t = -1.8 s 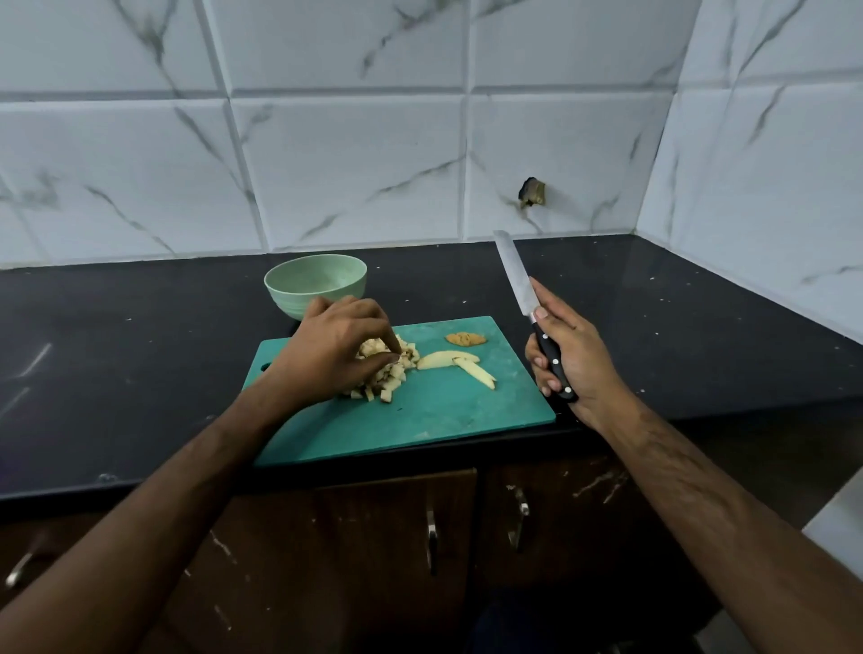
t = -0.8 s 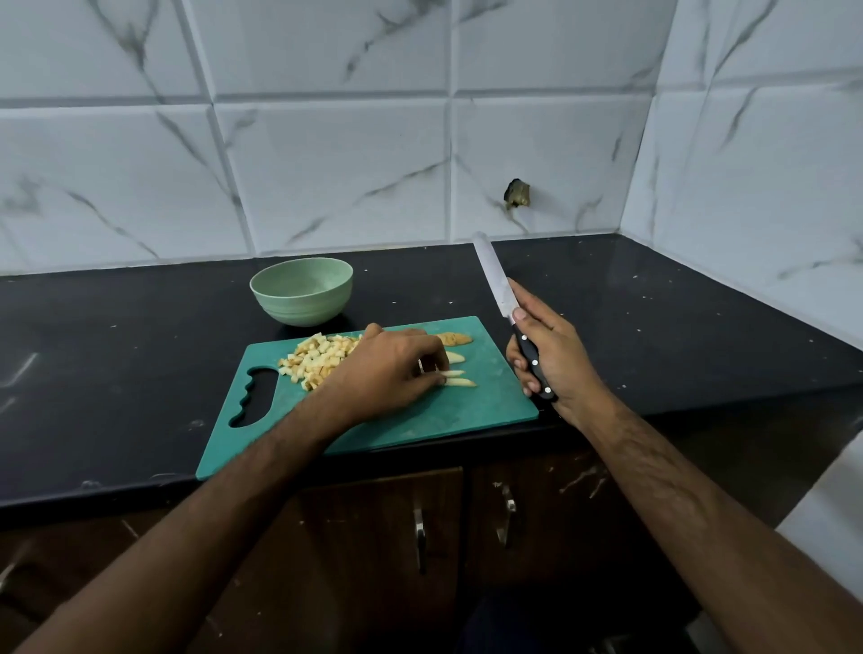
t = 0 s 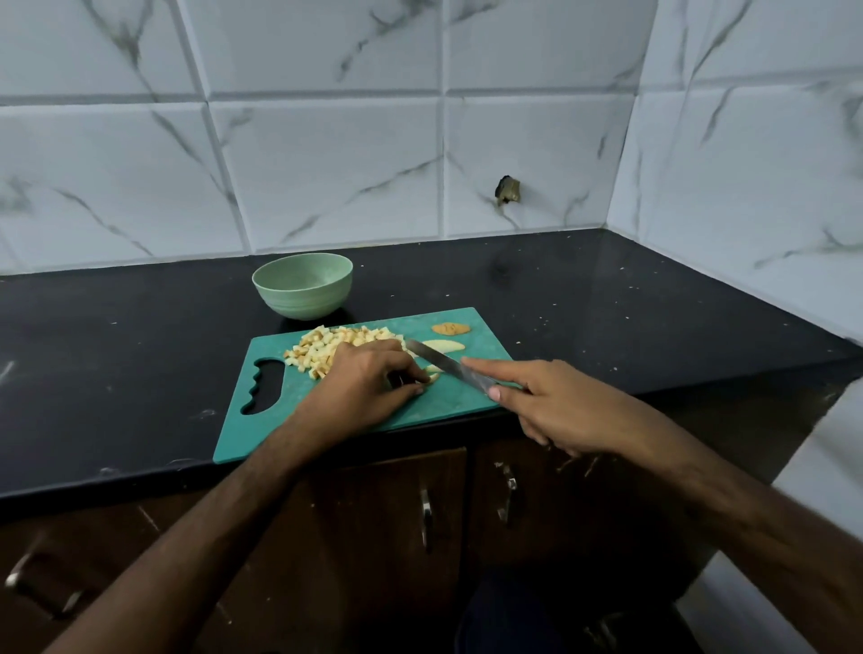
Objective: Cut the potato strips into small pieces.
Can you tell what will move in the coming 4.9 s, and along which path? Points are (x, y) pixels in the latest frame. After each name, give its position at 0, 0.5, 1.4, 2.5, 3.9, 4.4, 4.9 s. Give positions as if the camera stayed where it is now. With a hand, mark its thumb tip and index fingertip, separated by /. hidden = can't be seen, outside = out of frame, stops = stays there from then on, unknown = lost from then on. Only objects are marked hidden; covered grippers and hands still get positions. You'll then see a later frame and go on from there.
black-handled kitchen knife: (488, 386) (526, 412) (515, 403) (540, 311) (517, 399) (507, 401) (498, 404)
left hand: (421, 389)/(424, 381) (416, 392)/(421, 383) (413, 387)/(397, 387) (434, 383)/(442, 381) (432, 377)/(444, 374) stops
right hand: (489, 380)/(457, 347) (529, 405)/(487, 376) (504, 393)/(456, 364) (547, 307)/(539, 269) (520, 403)/(488, 361) (512, 399)/(478, 362) (500, 400)/(468, 360)

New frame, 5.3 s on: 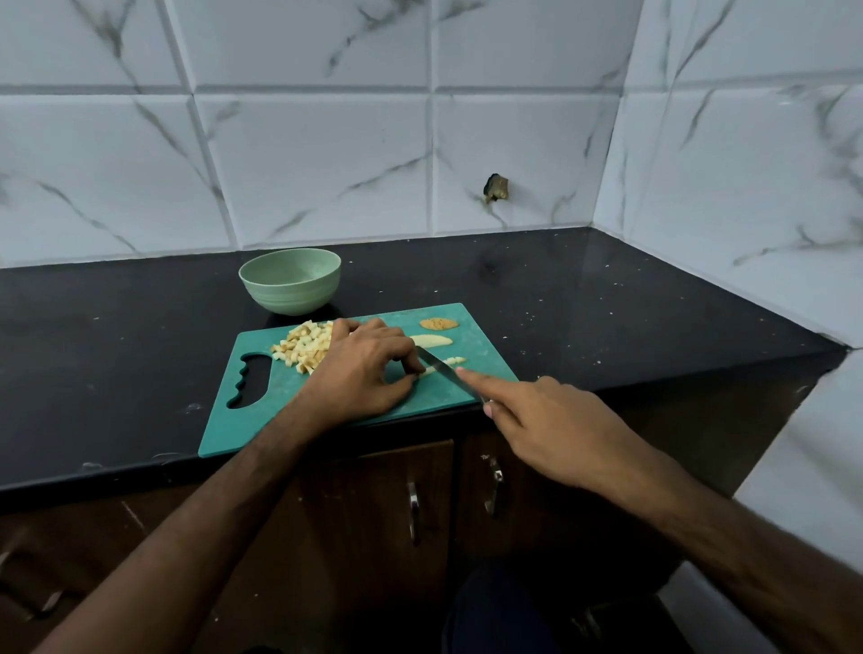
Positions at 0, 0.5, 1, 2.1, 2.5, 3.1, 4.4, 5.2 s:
black-handled kitchen knife: (477, 394) (473, 398) (467, 401) (511, 302) (509, 306) (508, 306) (492, 383) (468, 381)
wide pale potato slice: (427, 340) (427, 340) (427, 340) (427, 340) (427, 340) (427, 340) (453, 365) (448, 359)
left hand: (417, 374)/(416, 373) (417, 374)/(410, 374) (415, 375)/(406, 370) (418, 371)/(457, 357) (372, 370)/(391, 366) (418, 330)/(433, 315) (443, 364)/(436, 361) (444, 365)/(433, 362)
right hand: (481, 389)/(448, 350) (477, 396)/(446, 354) (470, 402)/(442, 360) (517, 300)/(508, 262) (513, 304)/(505, 267) (512, 305)/(505, 268) (492, 387)/(467, 346) (483, 395)/(458, 340)

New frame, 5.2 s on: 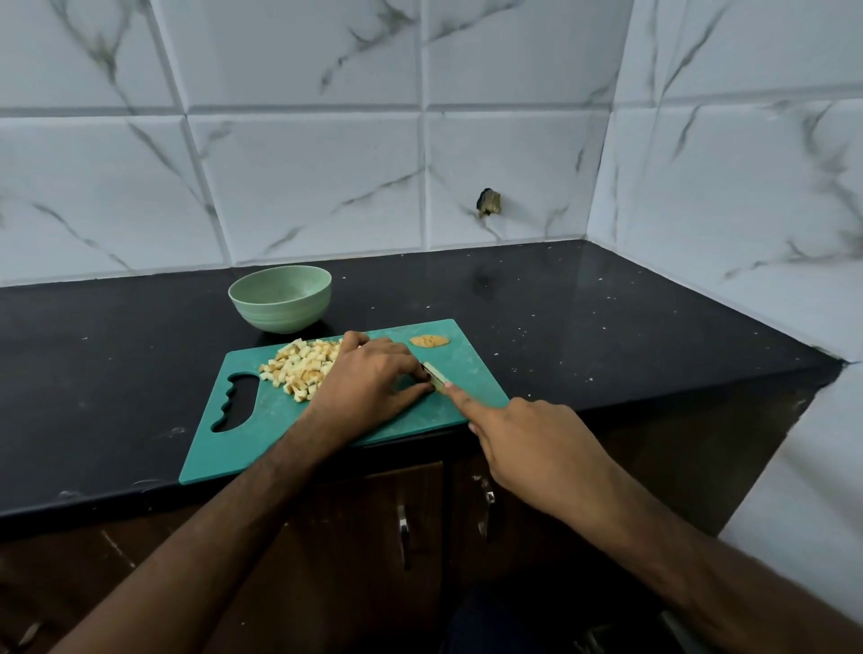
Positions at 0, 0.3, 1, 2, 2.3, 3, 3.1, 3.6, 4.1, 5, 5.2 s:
black-handled kitchen knife: (456, 401) (458, 394) (469, 378) (453, 388) (468, 381) (470, 405) (477, 405) (471, 405) (457, 407) (458, 403) (444, 415)
left hand: (432, 383)/(422, 380) (430, 383)/(425, 365) (429, 381)/(420, 371) (427, 382)/(415, 377) (422, 382)/(417, 373) (398, 386)/(405, 379) (398, 384)/(403, 380) (398, 384)/(400, 383) (395, 384)/(382, 386) (376, 377)/(375, 376) (390, 386)/(376, 385)
right hand: (471, 415)/(445, 359) (472, 406)/(448, 362) (474, 378)/(449, 341) (465, 387)/(437, 348) (474, 380)/(447, 345) (472, 406)/(442, 369) (476, 399)/(444, 369) (470, 398)/(437, 371) (456, 400)/(422, 372) (455, 396)/(419, 366) (443, 413)/(410, 382)

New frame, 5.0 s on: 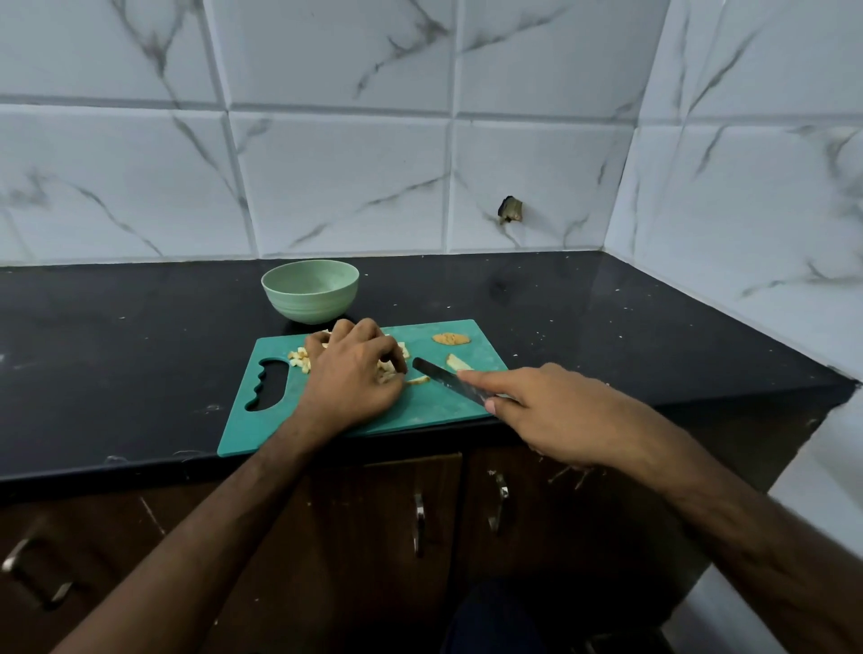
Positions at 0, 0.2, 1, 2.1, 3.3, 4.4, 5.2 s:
black-handled kitchen knife: (483, 396) (469, 408) (525, 322) (514, 323) (516, 390) (504, 388) (490, 393)
left hand: (403, 369)/(400, 369) (415, 379)/(401, 377) (428, 376)/(444, 371) (454, 372)/(438, 370) (441, 376)/(450, 369) stops
right hand: (481, 389)/(447, 360) (468, 405)/(438, 374) (533, 320)/(523, 284) (521, 322)/(512, 288) (514, 386)/(491, 352) (509, 382)/(488, 343) (495, 388)/(474, 347)

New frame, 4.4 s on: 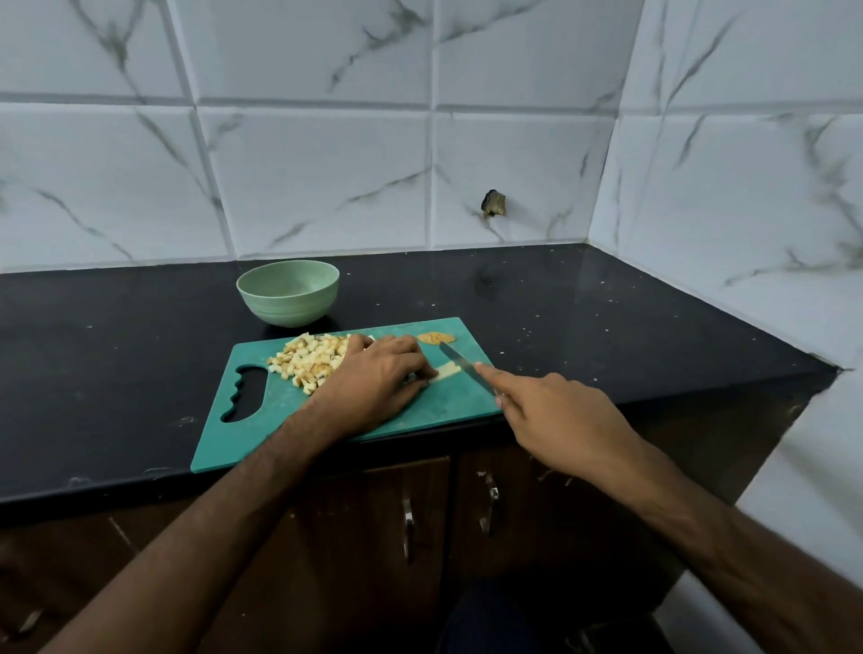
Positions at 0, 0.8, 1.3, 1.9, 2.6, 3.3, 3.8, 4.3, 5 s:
black-handled kitchen knife: (491, 388) (478, 394) (471, 395) (463, 398) (457, 397) (447, 396) (448, 406) (456, 417) (513, 318)
left hand: (428, 378)/(434, 372) (430, 377)/(435, 374) (429, 378)/(430, 375) (426, 381)/(426, 379) (425, 379)/(417, 377) (426, 379)/(417, 374) (394, 387)/(396, 383) (394, 385)/(395, 379) (453, 374)/(478, 362)
right hand: (496, 382)/(473, 342) (482, 388)/(459, 347) (477, 392)/(455, 349) (472, 397)/(451, 355) (463, 396)/(440, 356) (453, 392)/(429, 357) (459, 405)/(432, 365) (465, 415)/(436, 374) (520, 314)/(508, 280)

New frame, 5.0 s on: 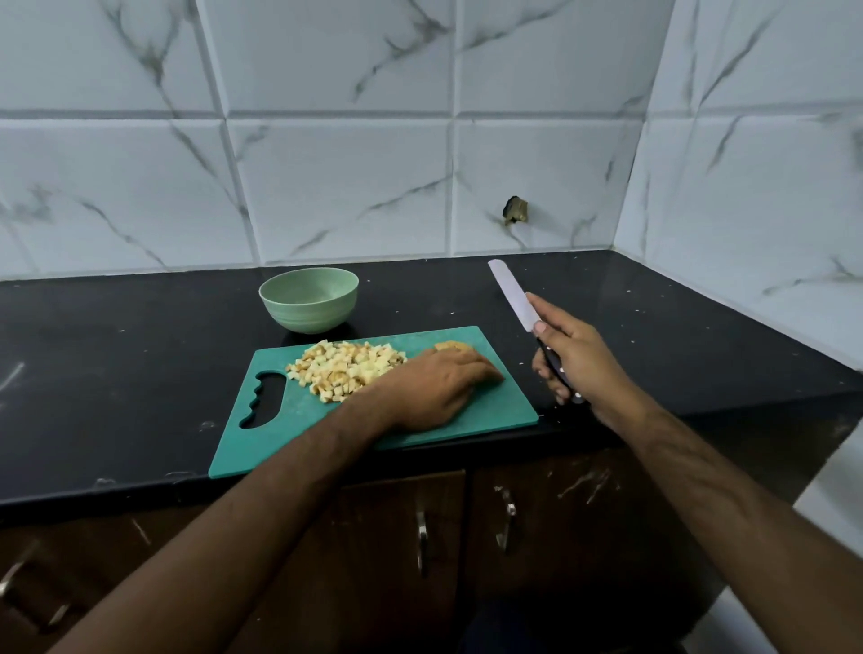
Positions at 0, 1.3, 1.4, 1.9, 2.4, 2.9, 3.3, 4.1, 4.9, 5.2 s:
black-handled kitchen knife: (533, 328) (520, 323) (517, 324) (499, 387) (491, 401) (469, 396) (515, 427) (511, 402) (517, 422) (504, 418)
brown skin-on potato piece: (453, 347) (465, 374) (462, 381) (456, 379) (456, 384) (453, 381) (450, 378) (451, 382) stops
left hand: (470, 384)/(496, 373) (460, 372)/(470, 376) (452, 378)/(468, 372) (447, 381)/(450, 378) (445, 385)/(452, 381) (444, 384)/(451, 380) (443, 383)/(447, 379) (445, 383)/(440, 381) (448, 393)/(452, 389) (446, 392)/(453, 387)
right hand: (540, 324)/(528, 289) (524, 321)/(517, 287) (522, 323)/(515, 289) (501, 383)/(473, 354) (490, 392)/(463, 356) (484, 404)/(456, 358) (522, 432)/(490, 384) (513, 400)/(479, 367) (517, 421)/(486, 377) (516, 427)/(485, 375)

